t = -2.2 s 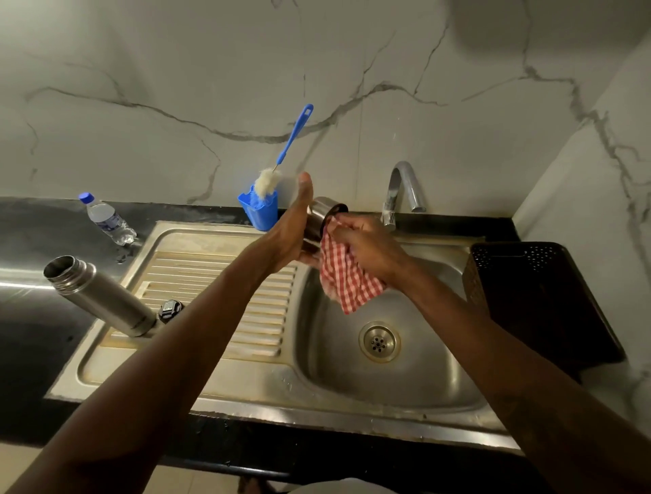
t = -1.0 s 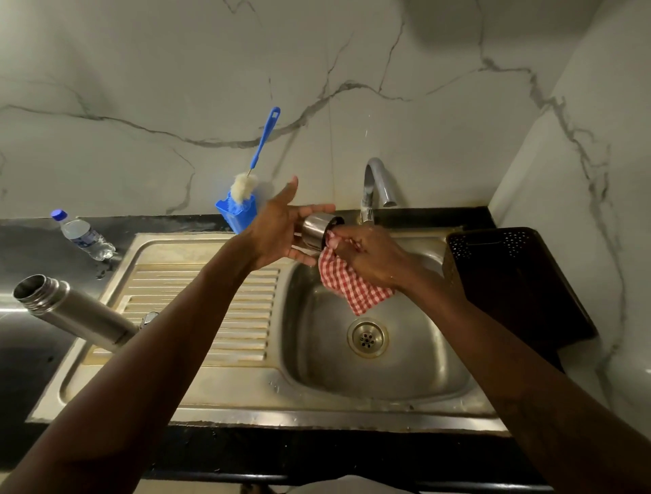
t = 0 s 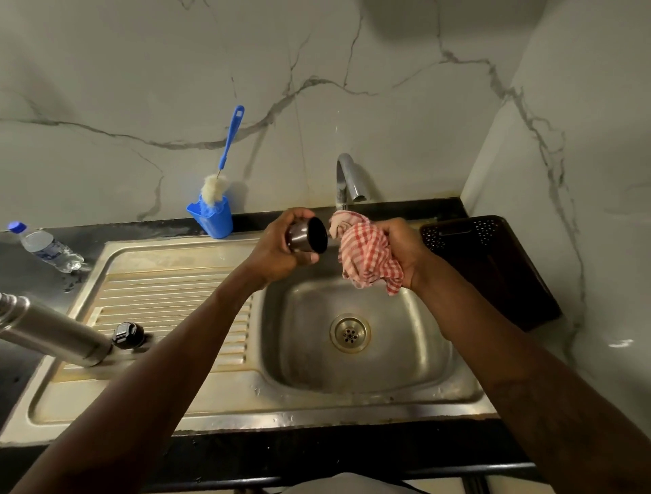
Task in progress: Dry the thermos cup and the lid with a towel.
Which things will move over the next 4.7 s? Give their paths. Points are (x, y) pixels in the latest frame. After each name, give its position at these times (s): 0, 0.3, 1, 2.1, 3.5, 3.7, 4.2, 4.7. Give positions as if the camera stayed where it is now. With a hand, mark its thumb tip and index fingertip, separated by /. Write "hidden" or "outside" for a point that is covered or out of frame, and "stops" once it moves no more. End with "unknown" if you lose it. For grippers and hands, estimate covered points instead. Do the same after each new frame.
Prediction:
steel thermos cup with black lining: (307, 235) (320, 237) (351, 254) (158, 335) stops
red checkered towel: (364, 252) (375, 260) (472, 267) (247, 281) (332, 273) (356, 269) (428, 261) (502, 236)
left hand: (316, 264)/(313, 220) (336, 258)/(317, 218) (366, 271)/(352, 241) (177, 335)/(160, 329) (305, 237)/(308, 243) (349, 246)/(330, 241) (411, 247)/(406, 243) (472, 241)/(476, 233)
right hand: (363, 229)/(346, 235) (376, 219)/(369, 232) (459, 239)/(466, 224) (231, 253)/(232, 254) (347, 235)/(350, 226) (362, 259)/(367, 236) (434, 261)/(446, 244) (500, 272)/(504, 249)

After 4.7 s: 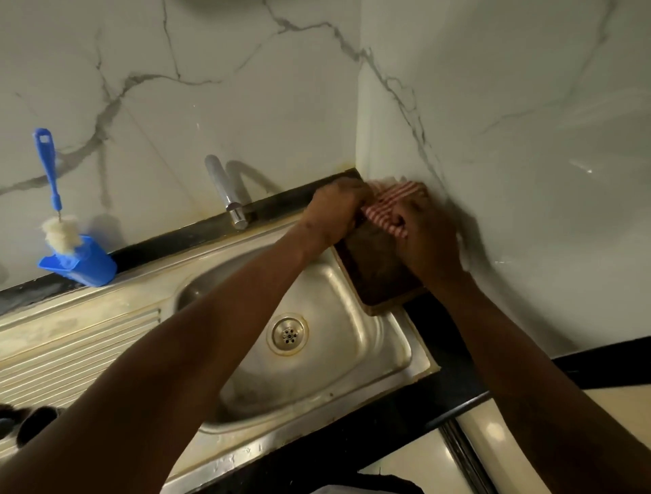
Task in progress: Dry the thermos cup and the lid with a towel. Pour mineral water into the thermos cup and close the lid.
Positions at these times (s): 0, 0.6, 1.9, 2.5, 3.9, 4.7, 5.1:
steel thermos flask: outside outside outside outside outside (72, 332) (68, 341)
black thermos stopper: (6, 420) (6, 420) (6, 420) outside outside stops
red checkered towel: (390, 204) (366, 254) hidden hidden hidden (240, 327) (240, 327)
left hand: (365, 217)/(368, 207) (349, 244)/(355, 235) outside outside outside (94, 354)/(72, 336) (99, 360)/(68, 340)
right hand: (397, 240)/(395, 216) (378, 275)/(378, 251) outside outside outside (28, 365)/(40, 311) (21, 377)/(39, 312)

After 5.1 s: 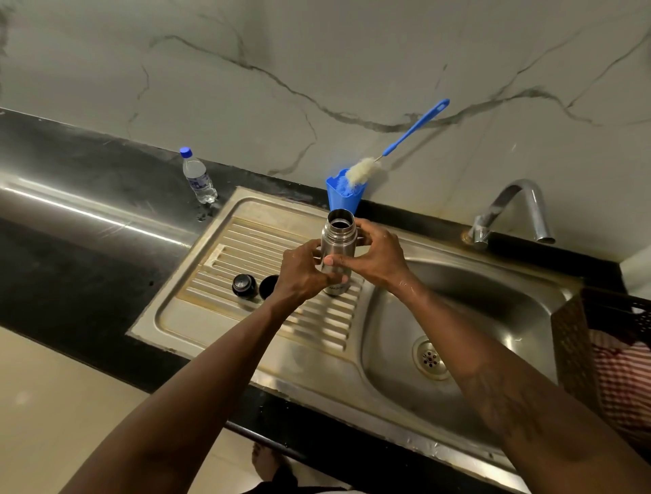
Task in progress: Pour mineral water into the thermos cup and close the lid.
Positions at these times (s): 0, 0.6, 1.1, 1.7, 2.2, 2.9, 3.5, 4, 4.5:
clear plastic water bottle: (199, 177) (199, 177) (199, 177) (202, 178) (227, 187) (301, 245) (300, 274) (296, 294) (290, 304)
blue bottle cap: (186, 152) (186, 152) (186, 152) (200, 161) (230, 155) (298, 199) (307, 237) (305, 264) (300, 282)
left hand: (347, 278)/(330, 248) (257, 211)/(235, 201) (211, 185)/(183, 175) (216, 188)/(198, 177) (244, 197)/(228, 175) (320, 257)/(313, 232) (318, 288)/(306, 254) (313, 310)/(308, 277) (299, 322)/(298, 298)
right hand: (324, 259)/(343, 220) (279, 218)/(300, 171) (201, 204)/(212, 172) (200, 182)/(215, 167) (208, 149)/(236, 167) (286, 206)/(302, 215) (291, 246)/(304, 235) (298, 278)/(283, 250) (310, 286)/(286, 280)

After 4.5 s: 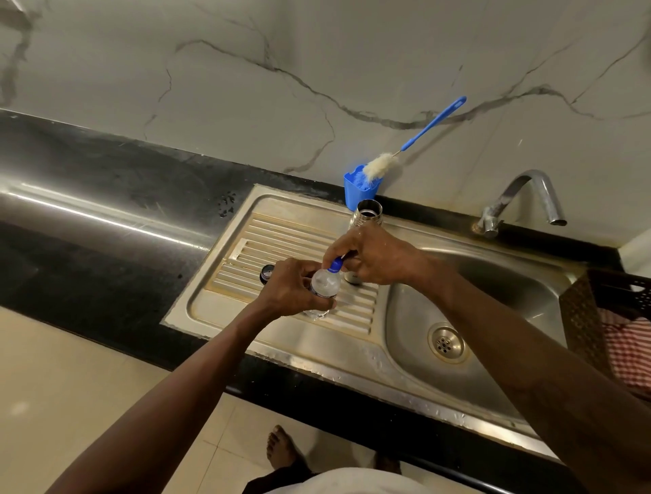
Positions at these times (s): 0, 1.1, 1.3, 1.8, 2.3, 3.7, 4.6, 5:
steel thermos flask: (362, 232) (362, 232) (362, 232) (362, 232) (360, 242) (517, 293) stops
clear plastic water bottle: (323, 287) (310, 297) (307, 296) (311, 292) (319, 270) (476, 236) (470, 219) (471, 217)
blue bottle cap: (336, 265) (344, 284) (344, 303) (345, 309) stops
left hand: (333, 304)/(330, 282) (320, 314)/(319, 294) (319, 313)/(316, 290) (324, 307)/(319, 287) (335, 280)/(324, 266) (481, 247)/(486, 224) (454, 233)/(481, 210) (452, 231)/(482, 210)
right hand: (345, 268)/(323, 263) (342, 296)/(337, 279) (342, 313)/(340, 299) (347, 285)/(364, 289) (337, 243)/(367, 209) (496, 282)/(518, 256) (493, 280)/(512, 260) (492, 281)/(511, 260)

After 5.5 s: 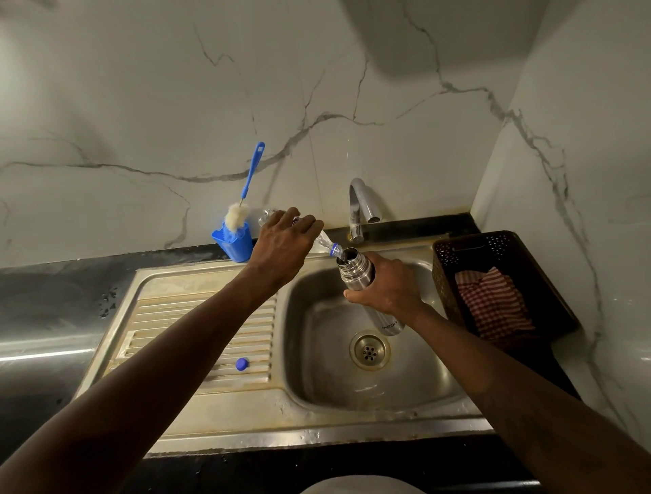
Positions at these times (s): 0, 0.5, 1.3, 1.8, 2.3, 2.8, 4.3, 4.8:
steel thermos flask: (368, 290) (366, 291) (364, 292) (360, 292) (359, 293) (359, 293) (349, 297) (326, 302)
clear plastic water bottle: (302, 233) (303, 231) (301, 229) (299, 227) (299, 225) (302, 223) (298, 230) (258, 276)
left hand: (292, 249)/(310, 227) (296, 246)/(313, 224) (296, 247)/(315, 222) (295, 247)/(313, 221) (297, 241)/(316, 219) (306, 235)/(324, 218) (303, 244)/(322, 228) (269, 288)/(258, 258)
right hand: (342, 291)/(357, 263) (340, 292)/(355, 261) (337, 293)/(351, 261) (334, 294)/(349, 262) (331, 295)/(347, 264) (331, 296)/(347, 266) (322, 302)/(336, 272) (300, 309)/(314, 277)

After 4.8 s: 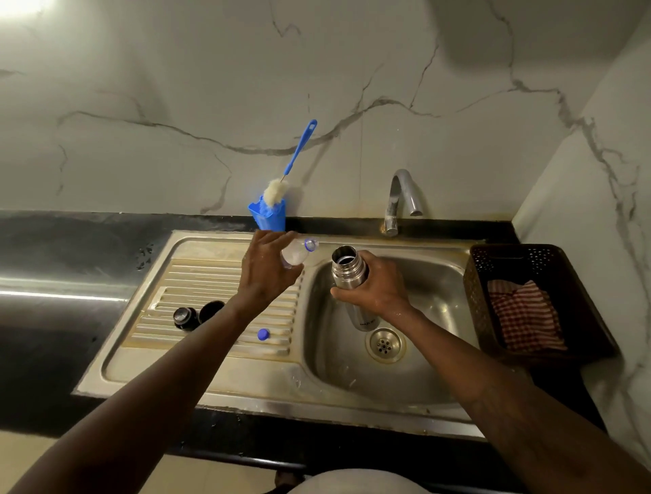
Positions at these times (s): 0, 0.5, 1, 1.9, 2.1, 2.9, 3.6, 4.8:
steel thermos flask: (355, 288) (321, 295) (317, 296) (302, 305) (280, 308) (117, 310) (106, 314) (129, 315)
black thermos stopper: (185, 318) (185, 318) (185, 318) (185, 318) (185, 318) (185, 318) (157, 286) (104, 254)
clear plastic water bottle: (292, 253) (260, 279) (261, 276) (255, 282) stops
left hand: (302, 266)/(295, 235) (281, 292)/(266, 273) (283, 287)/(260, 265) (269, 291)/(237, 266) (266, 319)/(243, 279) (133, 327)/(116, 288) (118, 329)/(105, 293) (142, 325)/(134, 289)
right hand: (331, 290)/(348, 261) (299, 300)/(315, 269) (294, 301)/(310, 269) (273, 310)/(293, 275) (245, 314)/(271, 278) (171, 300)/(174, 289) (143, 299)/(157, 276) (88, 273)/(91, 240)

